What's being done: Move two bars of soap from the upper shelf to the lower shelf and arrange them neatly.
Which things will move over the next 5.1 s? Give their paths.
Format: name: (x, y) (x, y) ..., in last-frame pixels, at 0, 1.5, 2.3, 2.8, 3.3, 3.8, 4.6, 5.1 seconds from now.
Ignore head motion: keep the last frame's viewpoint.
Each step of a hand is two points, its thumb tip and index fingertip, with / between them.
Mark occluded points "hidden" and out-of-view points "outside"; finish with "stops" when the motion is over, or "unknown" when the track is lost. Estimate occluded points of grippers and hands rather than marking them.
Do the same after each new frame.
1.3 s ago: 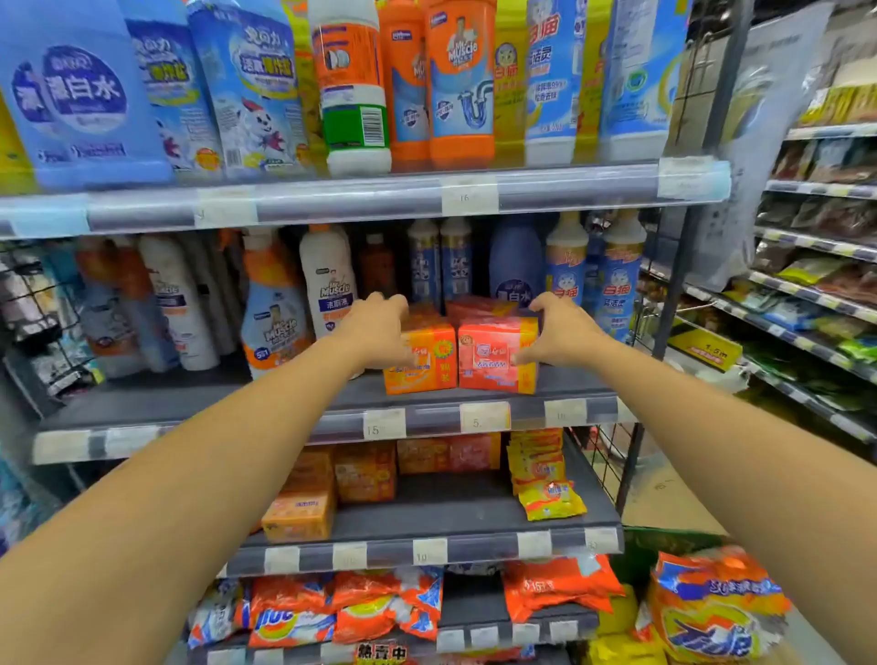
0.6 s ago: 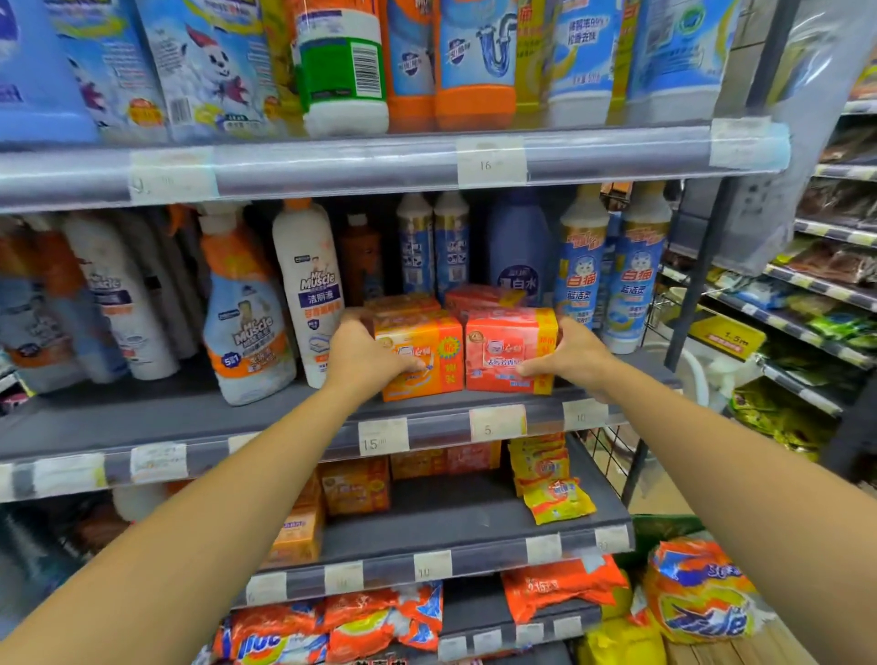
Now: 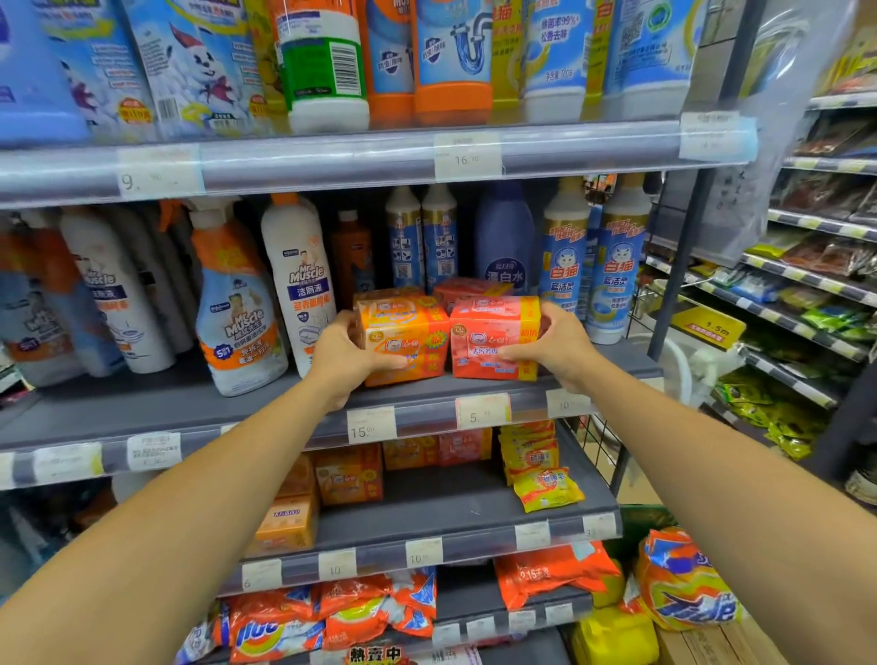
orange soap pack: (404, 341) (417, 548) (398, 511) (398, 505) (411, 500) (413, 494) (419, 478) (420, 464)
pink soap pack: (495, 339) (528, 529) (476, 471) (471, 461) stops
left hand: (408, 365)/(376, 323) (421, 566)/(399, 542) (397, 518)/(382, 501) (397, 512)/(382, 491) (409, 514)/(392, 495) (413, 508)/(380, 493) (419, 493)/(423, 453) (417, 477)/(421, 439)
right hand: (497, 357)/(515, 318) (531, 539)/(537, 498) (478, 485)/(498, 457) (471, 477)/(467, 440) (485, 526)/(486, 491) (475, 546)/(475, 503) stops

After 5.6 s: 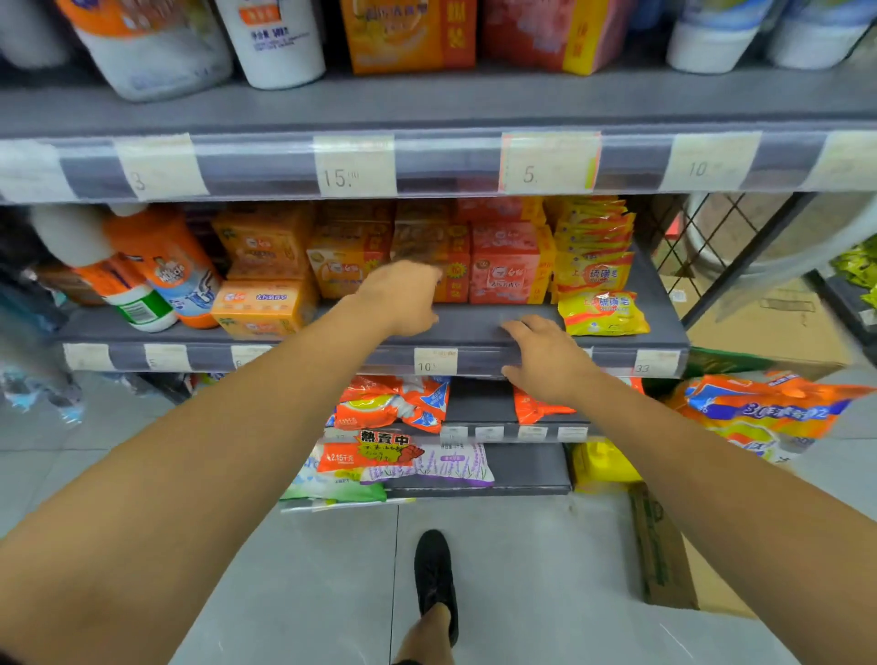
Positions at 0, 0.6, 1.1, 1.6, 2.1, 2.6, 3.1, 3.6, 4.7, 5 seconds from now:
orange soap pack: (410, 34) (410, 34) (410, 34) (414, 33) (418, 35) outside (410, 185) (401, 385) (399, 307) (407, 298)
pink soap pack: (552, 33) (552, 33) (552, 33) (549, 22) (549, 29) outside (738, 167) (604, 386) (511, 296) (508, 298)
left hand: (432, 313)/(431, 279) (447, 387)/(439, 318) (445, 40)/(434, 5) outside (413, 41)/outside outside (479, 285)/(463, 44) (439, 463)/(421, 299) (410, 337)/(401, 269) (414, 330)/(390, 292)
right hand: (503, 367)/(505, 320) (533, 356)/(537, 305) outside outside (540, 10)/outside outside (859, 235)/outside (635, 459)/(645, 362) (517, 323)/(532, 258) (519, 323)/(533, 284)

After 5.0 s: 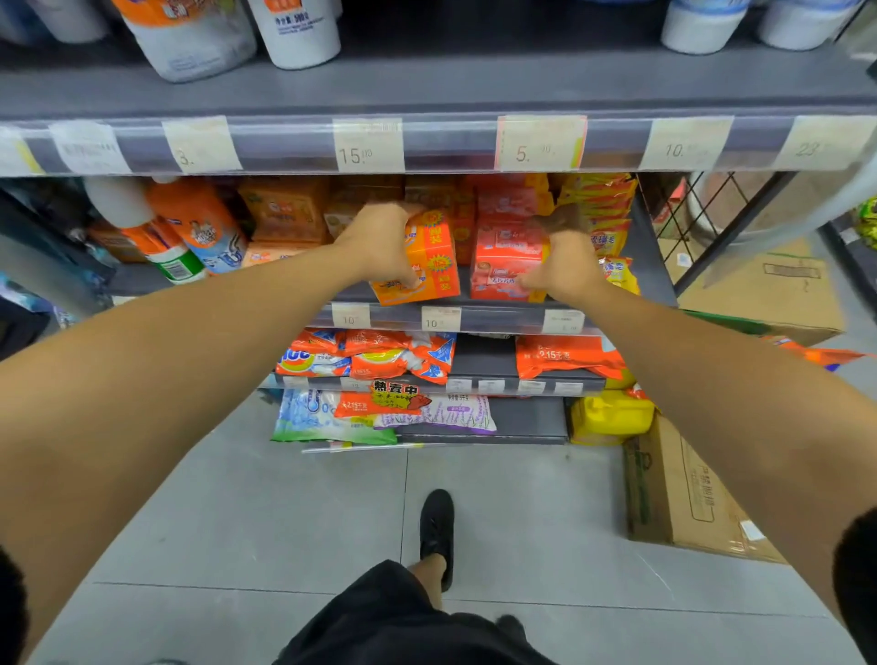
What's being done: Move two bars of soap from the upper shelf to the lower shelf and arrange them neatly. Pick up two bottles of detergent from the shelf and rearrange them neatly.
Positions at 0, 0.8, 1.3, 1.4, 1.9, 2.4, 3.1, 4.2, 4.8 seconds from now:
orange soap pack: (415, 259) (438, 258) (434, 260) (434, 259) (436, 259) (435, 251) (426, 270) stops
pink soap pack: (510, 261) (513, 260) (514, 261) (514, 259) (514, 258) (515, 251) (472, 264) stops
blue and orange spray bottle: (185, 30) (185, 30) (185, 30) (185, 30) (185, 30) (185, 30) (185, 30) outside outside
white cleaner bottle with orange cap: (295, 30) (295, 30) (295, 30) (295, 30) (295, 30) (295, 30) (295, 30) outside outside
left hand: (420, 289)/(400, 254) (438, 283)/(436, 233) (433, 287)/(396, 255) (433, 282)/(409, 254) (441, 279)/(406, 243) (453, 312)/(460, 240) (318, 333)/(298, 309) outside outside
right hand: (517, 284)/(533, 247) (533, 293)/(541, 257) (529, 302)/(534, 258) (526, 300)/(532, 253) (520, 293)/(550, 242) (515, 322)/(500, 250) (413, 275)/(395, 243) outside outside

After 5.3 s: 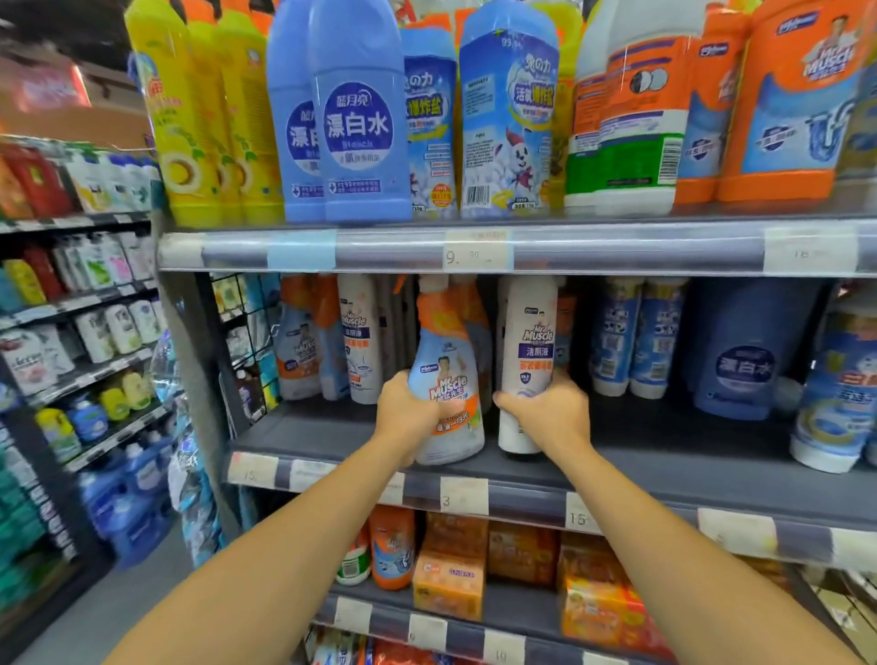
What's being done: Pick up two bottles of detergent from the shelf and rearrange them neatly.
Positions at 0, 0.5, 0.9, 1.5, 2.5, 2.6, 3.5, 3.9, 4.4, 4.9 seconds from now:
blue and orange spray bottle: (445, 380) (436, 379) (383, 380) (296, 384) (272, 379) (273, 379) (273, 378) (280, 369) (296, 362) (300, 359)
white cleaner bottle with orange cap: (528, 363) (512, 369) (464, 377) (374, 369) (365, 347) (360, 346) (352, 345) stops
left hand: (463, 406)/(436, 384) (443, 404)/(427, 375) (383, 405)/(377, 370) (295, 409)/(292, 376) (270, 410)/(265, 377) (272, 409)/(266, 377) (272, 406)/(271, 374) (283, 391)/(279, 367) (298, 388)/(297, 360) (294, 400)/(293, 356)
right hand: (494, 394)/(526, 383) (475, 394)/(512, 379) (423, 406)/(464, 387) (338, 398)/(382, 381) (340, 381)/(380, 358) (338, 380)/(376, 359) (353, 401)/(372, 376) (370, 416)/(389, 403) (356, 470)/(381, 429) (359, 471)/(383, 431)

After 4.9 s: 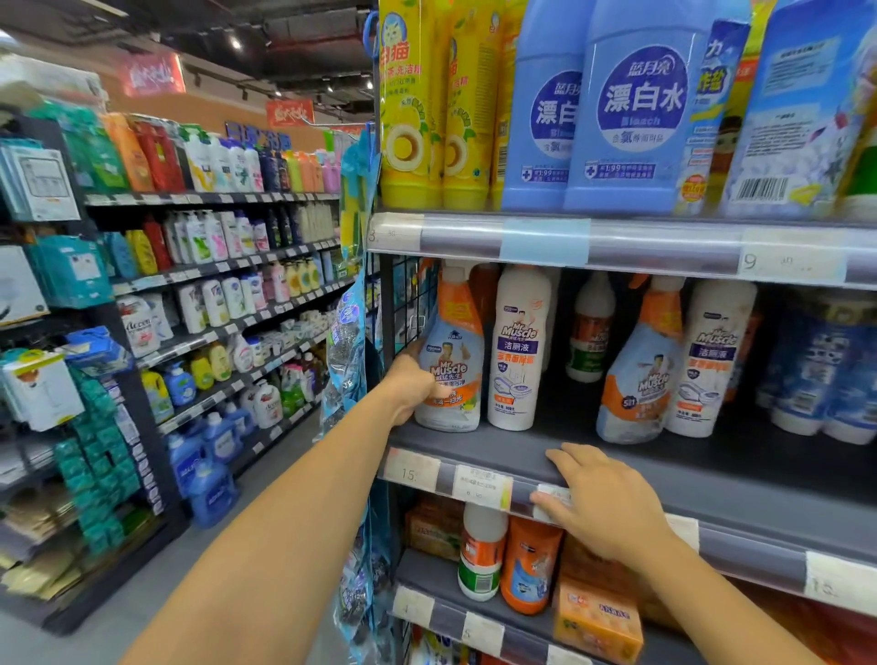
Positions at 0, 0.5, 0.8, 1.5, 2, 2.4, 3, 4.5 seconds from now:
blue and orange spray bottle: (451, 355) (456, 353) (454, 348) (456, 343) (476, 326) stops
blue and orange spray bottle: (643, 366) (643, 366) (643, 366) (643, 366) (643, 366) (643, 366) (658, 372) (537, 531)
white cleaner bottle with orange cap: (708, 358) (708, 358) (708, 358) (708, 358) (708, 358) (708, 358) (709, 367) (706, 537)
left hand: (450, 399)/(443, 351) (493, 415)/(418, 349) (479, 406)/(421, 355) (476, 405)/(421, 336) (542, 458)/(526, 433) (629, 432)/(587, 387) (668, 411)/(613, 371) (540, 573)/(518, 515)
right hand: (533, 488)/(545, 444) (533, 488)/(545, 446) (532, 489)/(545, 444) (534, 487)/(546, 445) (548, 492)/(556, 450) (683, 480)/(680, 449) (681, 401)/(709, 363) (678, 527)/(641, 517)

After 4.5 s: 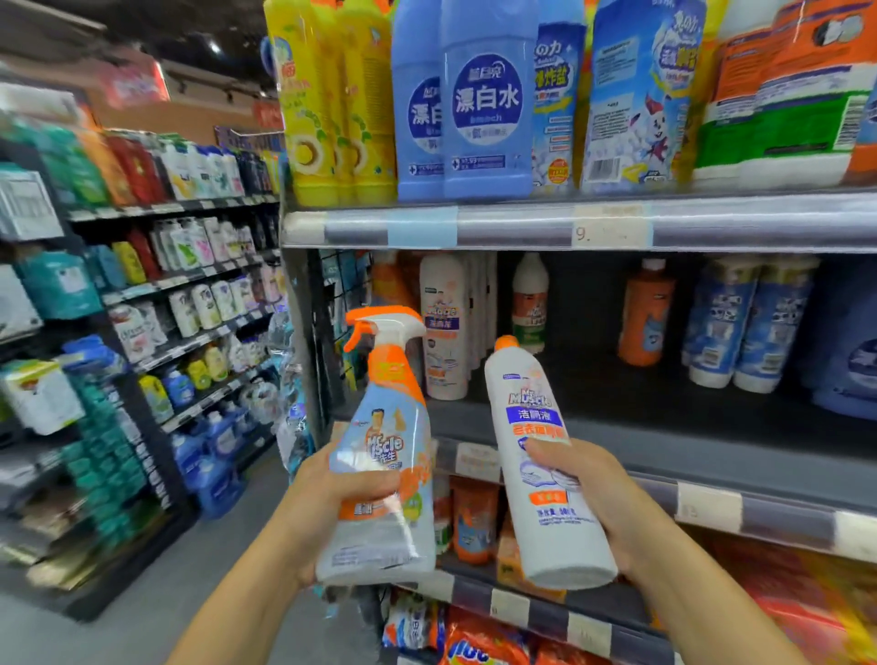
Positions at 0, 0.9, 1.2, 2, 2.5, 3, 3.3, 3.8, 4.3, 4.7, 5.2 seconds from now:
blue and orange spray bottle: (381, 459) (370, 364) (381, 355) (364, 343) (375, 344) (375, 343) (375, 337) stops
white cleaner bottle with orange cap: (543, 463) (494, 484) (492, 466) (476, 455) (475, 459) (484, 476) (489, 470) (492, 468) (471, 371) (438, 342) (433, 339)
left hand: (404, 498)/(408, 460) (379, 388)/(369, 361) (388, 379)/(379, 351) (373, 364)/(361, 336) (384, 378)/(375, 348) (389, 381)/(345, 343) (421, 386)/(341, 353) (406, 385)/(341, 353) (404, 454)/(393, 420) (408, 463)/(394, 421) (407, 464)/(392, 420)
right hand: (520, 457)/(513, 457) (479, 484)/(496, 471) (476, 473)/(495, 459) (458, 469)/(480, 445) (460, 471)/(481, 447) (469, 486)/(486, 465) (472, 480)/(490, 461) (478, 478)/(495, 458) (456, 390)/(473, 371) (427, 356)/(441, 338) (420, 370)/(438, 341)

